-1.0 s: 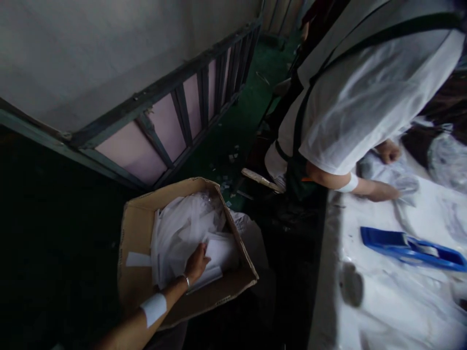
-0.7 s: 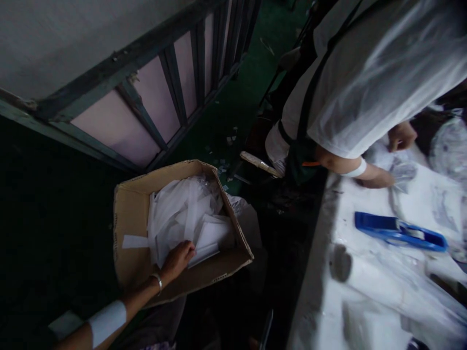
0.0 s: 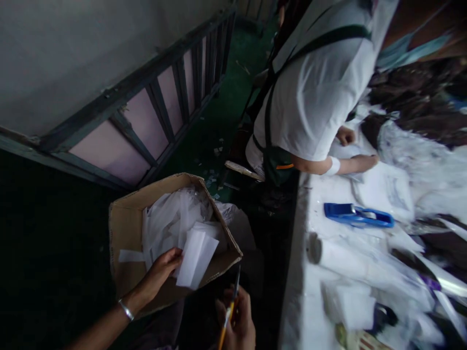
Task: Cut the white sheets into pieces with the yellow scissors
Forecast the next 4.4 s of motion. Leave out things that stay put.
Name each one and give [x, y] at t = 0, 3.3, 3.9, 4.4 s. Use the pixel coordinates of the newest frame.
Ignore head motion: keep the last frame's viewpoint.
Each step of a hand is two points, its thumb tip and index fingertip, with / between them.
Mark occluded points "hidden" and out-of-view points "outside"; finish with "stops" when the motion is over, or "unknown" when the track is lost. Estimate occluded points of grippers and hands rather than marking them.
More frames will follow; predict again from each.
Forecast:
folded white sheet: [196, 258] outside outside outside
left hand: [184, 259]/[185, 259] outside outside outside

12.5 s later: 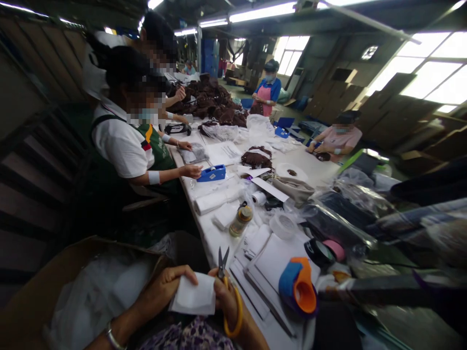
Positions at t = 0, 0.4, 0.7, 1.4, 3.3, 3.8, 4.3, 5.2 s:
folded white sheet: [194, 294] [200, 281] [198, 270] [187, 256] [177, 266] [173, 264] [172, 266] [174, 275]
yellow-handled scissors: [225, 280] [225, 275] [221, 271] [214, 290] [200, 285] [195, 285] [196, 287] [199, 287]
left hand: [190, 278]/[194, 286] [183, 266]/[195, 259] [199, 281]/[192, 259] [189, 255]/[188, 246] [176, 261]/[178, 236] [169, 259]/[175, 234] [170, 261]/[173, 242] [175, 271]/[184, 262]
right hand: [215, 286]/[211, 280] [212, 278]/[216, 270] [208, 269]/[213, 266] [223, 280]/[200, 301] [213, 281]/[186, 298] [208, 281]/[180, 308] [204, 288]/[183, 310] [204, 289]/[190, 325]

